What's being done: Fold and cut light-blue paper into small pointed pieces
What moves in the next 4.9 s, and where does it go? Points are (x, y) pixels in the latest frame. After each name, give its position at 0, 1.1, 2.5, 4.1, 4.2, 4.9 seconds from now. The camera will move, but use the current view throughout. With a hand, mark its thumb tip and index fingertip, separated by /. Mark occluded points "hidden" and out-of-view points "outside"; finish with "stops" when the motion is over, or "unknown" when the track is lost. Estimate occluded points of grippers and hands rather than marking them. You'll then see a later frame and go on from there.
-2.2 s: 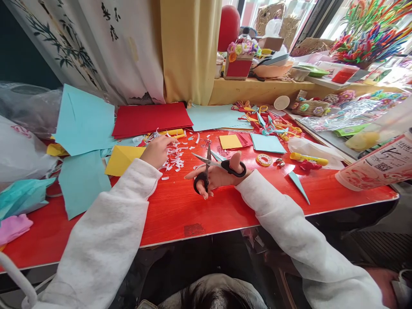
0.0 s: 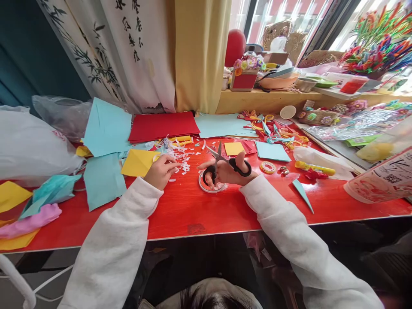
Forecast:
black-handled scissors: (220, 160) (215, 164) (212, 177) (220, 186) stops
left hand: (177, 166)/(182, 166) (172, 174)/(178, 174) (207, 169)/(207, 171) (212, 177)/(215, 177) (213, 178)/(214, 178) (212, 174)/(217, 174)
right hand: (241, 146)/(198, 170) (232, 156)/(198, 176) (229, 159)/(200, 199) (241, 164)/(209, 205) (243, 165)/(212, 204) (245, 166)/(212, 206)

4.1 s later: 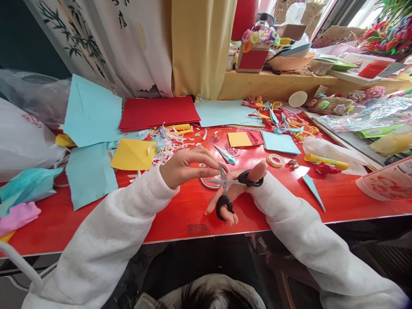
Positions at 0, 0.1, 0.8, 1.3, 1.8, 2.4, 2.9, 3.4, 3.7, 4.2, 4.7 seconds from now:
black-handled scissors: (226, 184) (227, 184) (228, 186) (218, 153) (217, 152) (216, 154) (217, 154) (216, 154) (217, 154) (215, 155) (212, 154)
left hand: (218, 175)/(221, 175) (219, 175)/(220, 176) (219, 170)/(224, 170) (194, 141)/(193, 142) (188, 143)/(187, 142) (185, 154)/(179, 157) (184, 152)/(172, 166) (185, 157)/(183, 156) (184, 157)/(183, 161) (175, 168)/(186, 167) (189, 168)/(194, 154)
right hand: (252, 158)/(213, 204) (254, 159)/(215, 204) (259, 161)/(216, 206) (215, 162)/(215, 131) (219, 158)/(217, 130) (220, 162)/(216, 134) (221, 163)/(216, 135) (220, 162)/(216, 134) (220, 163)/(216, 135) (219, 164)/(214, 136) (202, 159)/(200, 151)

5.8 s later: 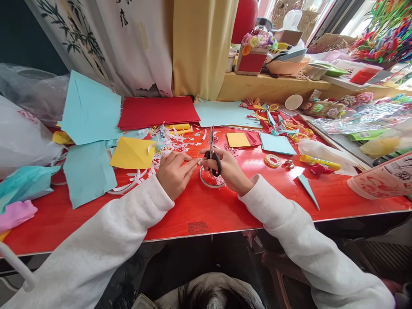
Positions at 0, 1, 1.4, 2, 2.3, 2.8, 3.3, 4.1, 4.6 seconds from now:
black-handled scissors: (212, 154) (213, 153) (216, 146) (219, 144) (220, 145) (219, 146) (223, 143) stops
left hand: (194, 166)/(199, 158) (195, 170)/(203, 157) (198, 160)/(207, 153) (205, 161)/(210, 150) (203, 156)/(210, 149) (202, 159)/(208, 150) (201, 155)/(209, 148) (201, 160)/(209, 147) (200, 154)/(210, 146)
right hand: (202, 162)/(199, 152) (204, 159)/(200, 152) (209, 152)/(203, 148) (211, 150)/(207, 145) (212, 150)/(206, 144) (210, 151)/(206, 145) (212, 148)/(208, 142) (211, 148)/(207, 141) (210, 148)/(209, 137)

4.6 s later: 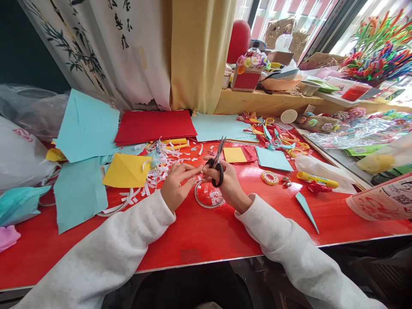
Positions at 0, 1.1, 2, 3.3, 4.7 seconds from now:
black-handled scissors: (217, 163) (211, 170) (210, 168) (232, 159) (250, 179)
left hand: (195, 176)/(204, 167) (198, 179)/(198, 176) (194, 176)/(198, 172) (192, 197)/(194, 196) (193, 190)/(192, 193)
right hand: (204, 170)/(203, 158) (202, 178)/(196, 167) (202, 176)/(196, 167) (231, 168)/(236, 151) (200, 193)/(196, 196)

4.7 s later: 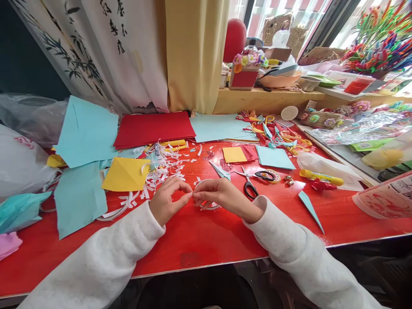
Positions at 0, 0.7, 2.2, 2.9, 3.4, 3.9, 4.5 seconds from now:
left hand: (191, 192)/(190, 195) (189, 191)/(189, 195) (185, 193)/(195, 186) (163, 172)/(165, 170) (168, 172)/(168, 163) (220, 192)/(217, 193) (208, 184)/(203, 180)
right hand: (197, 195)/(194, 198) (195, 192)/(192, 195) (199, 183)/(194, 187) (214, 164)/(198, 181) (223, 160)/(216, 181) (213, 172)/(189, 181) (234, 168)/(233, 164)

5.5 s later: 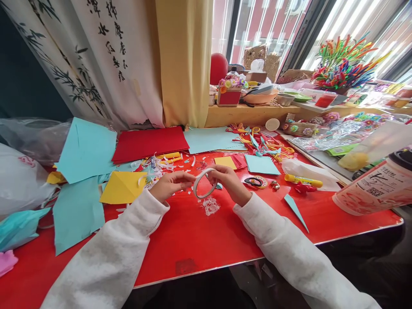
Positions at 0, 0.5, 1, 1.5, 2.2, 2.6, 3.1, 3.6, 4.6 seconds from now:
thin white tape roll: (205, 184) (200, 191) (200, 186) (195, 191) (193, 193) (197, 195) (195, 197) (198, 198) (198, 198)
left hand: (193, 184)/(197, 180) (197, 184)/(200, 172) (198, 192)/(198, 170) (191, 177)/(195, 174) (195, 179)/(197, 173) (190, 180)/(193, 177) (168, 170)/(167, 168) (158, 165)/(156, 165) (152, 166)/(154, 166)
right hand: (210, 172)/(208, 175) (204, 179)/(201, 177) (218, 163)/(217, 169) (212, 168)/(207, 166) (194, 193)/(189, 176) (194, 191)/(188, 178) (200, 182)/(194, 183) (209, 173)/(214, 178) (220, 178)/(221, 177)

